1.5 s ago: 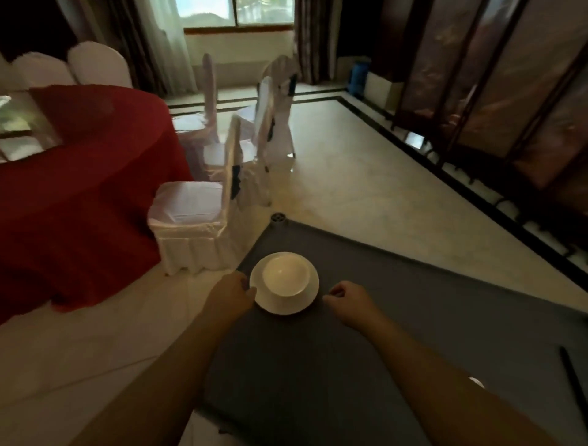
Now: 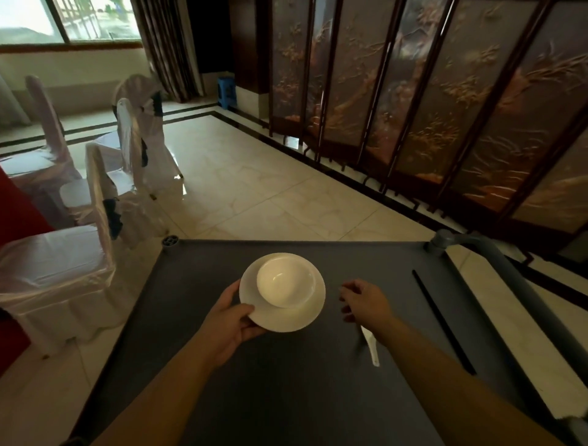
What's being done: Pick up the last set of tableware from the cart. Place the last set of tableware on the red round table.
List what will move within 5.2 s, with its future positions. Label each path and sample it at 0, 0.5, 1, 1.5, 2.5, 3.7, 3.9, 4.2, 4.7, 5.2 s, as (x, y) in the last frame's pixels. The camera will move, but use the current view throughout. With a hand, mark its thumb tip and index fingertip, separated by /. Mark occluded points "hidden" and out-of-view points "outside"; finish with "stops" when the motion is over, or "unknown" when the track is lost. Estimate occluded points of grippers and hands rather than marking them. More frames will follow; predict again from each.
white plate: (282, 292) (309, 292) (320, 292) (336, 290) (271, 302) hidden hidden hidden hidden hidden
small white bowl: (286, 281) (311, 279) (325, 279) (341, 277) (272, 287) hidden hidden hidden hidden hidden
white ceramic spoon: (370, 342) (375, 334) (396, 309) (453, 307) (377, 274) hidden hidden hidden hidden hidden
pair of black chopsticks: (443, 321) (443, 321) (443, 321) (442, 320) (356, 269) hidden hidden hidden hidden hidden
left hand: (256, 309)/(248, 281) (286, 308)/(277, 281) (300, 308)/(288, 280) (317, 308)/(306, 281) (247, 335)/(229, 305) unknown
right hand: (342, 289)/(340, 288) (363, 338)/(373, 357) (399, 329)/(392, 327) (441, 335)/(450, 334) (360, 292)/(367, 292) unknown

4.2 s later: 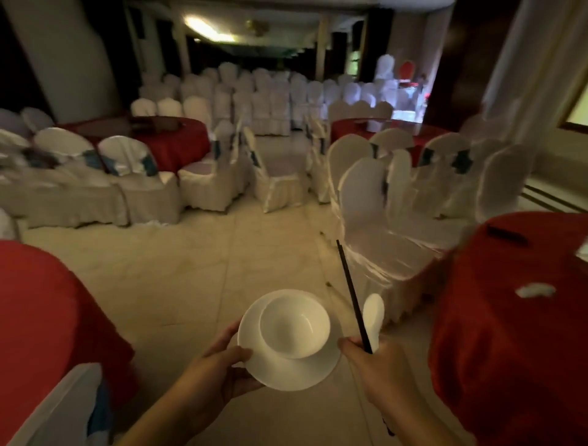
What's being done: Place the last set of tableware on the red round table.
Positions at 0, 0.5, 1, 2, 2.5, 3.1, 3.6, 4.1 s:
white plate: (289, 340) (235, 221) (174, 170) (46, 147) outside outside outside outside
small white bowl: (295, 326) (237, 216) (173, 167) (40, 143) outside outside outside outside
white ceramic spoon: (373, 319) (281, 197) (206, 154) (60, 130) outside outside outside outside
pair of black chopsticks: (364, 336) (274, 201) (202, 154) (65, 131) outside outside outside outside
left hand: (252, 360)/(256, 324) (213, 234)/(206, 218) (162, 180)/(152, 174) (40, 159)/(24, 154) outside outside outside outside
right hand: (342, 340)/(344, 352) (263, 213)/(266, 218) (196, 164)/(195, 162) (61, 139)/(57, 140) outside outside outside outside

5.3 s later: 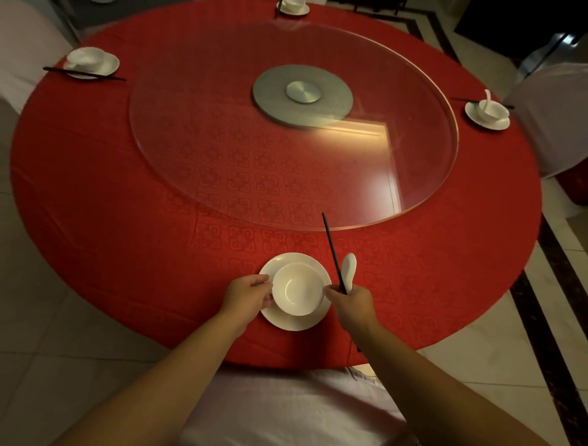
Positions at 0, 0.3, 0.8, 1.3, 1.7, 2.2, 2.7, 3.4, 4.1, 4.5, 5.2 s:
white ceramic spoon: (348, 271) (344, 269) (358, 263) (363, 264) (379, 273) (357, 301) (355, 303) (352, 301) (367, 290) (358, 281) (350, 263)
pair of black chopsticks: (341, 280) (336, 279) (347, 275) (348, 275) (339, 281) (329, 295) (326, 298) (324, 295) stops
left hand: (269, 286)/(268, 278) (268, 291)/(269, 280) (280, 275)/(282, 278) (350, 324)/(353, 323) (345, 329)/(345, 329) (334, 342)/(334, 338) (332, 348)/(332, 342) (331, 343)/(334, 336) (275, 329)/(272, 328) (259, 293)/(258, 287) (257, 275)/(256, 270)
right hand: (328, 292)/(331, 300) (324, 291)/(325, 296) (343, 269)/(330, 283) (346, 266)/(325, 275) (358, 278)/(344, 288) (330, 324)/(332, 331) (327, 327)/(331, 332) (325, 323)/(327, 326) (340, 307)/(341, 312) (333, 299)/(334, 302) (360, 270)/(351, 289)

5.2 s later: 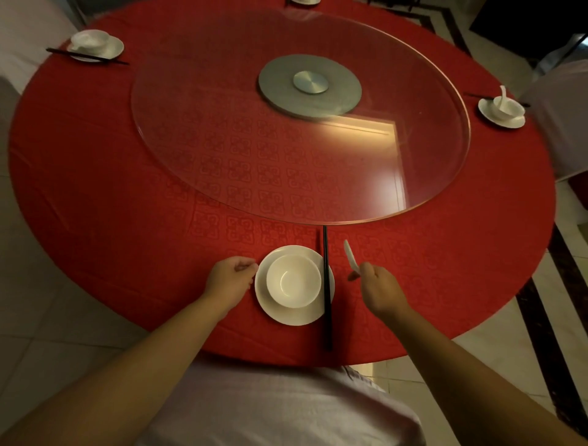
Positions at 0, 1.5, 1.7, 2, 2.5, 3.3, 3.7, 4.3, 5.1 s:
white ceramic spoon: (351, 257) (297, 282) (297, 282) (297, 282) (298, 283) (303, 281) (303, 279) stops
left hand: (253, 266)/(253, 261) (266, 280)/(269, 265) (266, 281)/(269, 266) (267, 279)/(269, 266) (269, 275)/(268, 265) (258, 278)/(257, 278) (255, 273)/(256, 275) (258, 278)/(259, 278) (256, 276)/(259, 280)
right hand: (361, 266)/(350, 285) (317, 275)/(322, 272) (321, 278)/(322, 274) (321, 276)/(324, 276) (326, 274)/(328, 278) (338, 286)/(333, 290) (337, 283)/(332, 291) (332, 292)/(334, 293) (332, 288)/(332, 290)

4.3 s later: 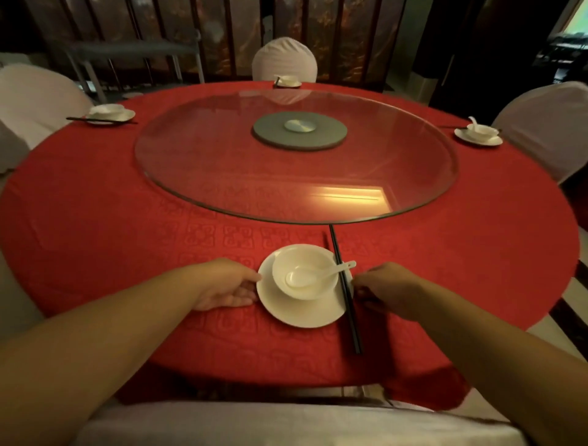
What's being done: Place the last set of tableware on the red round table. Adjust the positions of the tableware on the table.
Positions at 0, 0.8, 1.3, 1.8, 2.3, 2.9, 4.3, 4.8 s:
white plate: (304, 287) (305, 286) (304, 286) (308, 288) (315, 287) (319, 280) stops
small white bowl: (305, 271) (306, 271) (304, 271) (309, 272) (316, 272) (320, 277) stops
white ceramic spoon: (316, 275) (317, 273) (315, 274) (320, 274) (327, 275) (340, 279) stops
pair of black chopsticks: (345, 287) (345, 287) (344, 287) (349, 287) (356, 287) stops
left hand: (261, 280)/(263, 284) (259, 278)/(262, 286) (259, 279)/(261, 286) (264, 281)/(263, 285) (272, 280)/(268, 281) (269, 261)/(262, 264) outside outside
right hand: (353, 289)/(355, 287) (352, 285)/(352, 291) (351, 286)/(349, 290) (357, 288)/(356, 287) (362, 284)/(363, 286) (409, 266)/(411, 270) outside outside

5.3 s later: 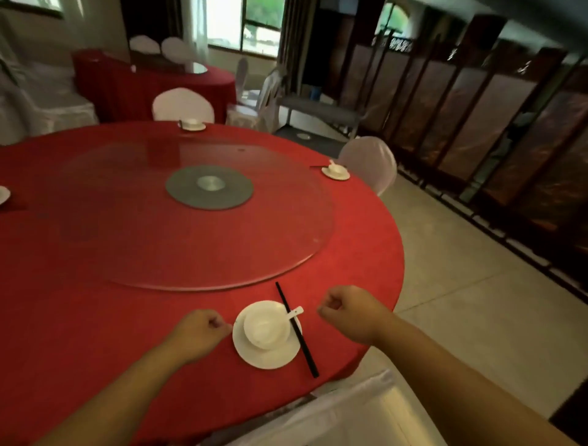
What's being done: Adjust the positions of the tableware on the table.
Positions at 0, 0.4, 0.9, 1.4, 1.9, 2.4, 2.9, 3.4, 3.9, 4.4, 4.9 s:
left hand: (229, 328)/(222, 338) (232, 337)/(228, 343) (230, 338)/(230, 344) (234, 342)/(234, 348) (225, 346)/(225, 351) (243, 334)/(243, 327) (242, 336)/(241, 331) (226, 347)/(228, 338) (224, 351)/(225, 343) (226, 336)/(220, 337) (360, 290)/(351, 294)
right hand: (320, 308)/(328, 315) (317, 310)/(324, 316) (302, 323)/(302, 327) (301, 327)/(297, 330) (297, 329)/(295, 334) (297, 325)/(298, 328) (296, 328)/(296, 331) (296, 328)/(296, 331) (295, 327)/(293, 331) (297, 322)/(296, 326) (404, 276)/(398, 271)

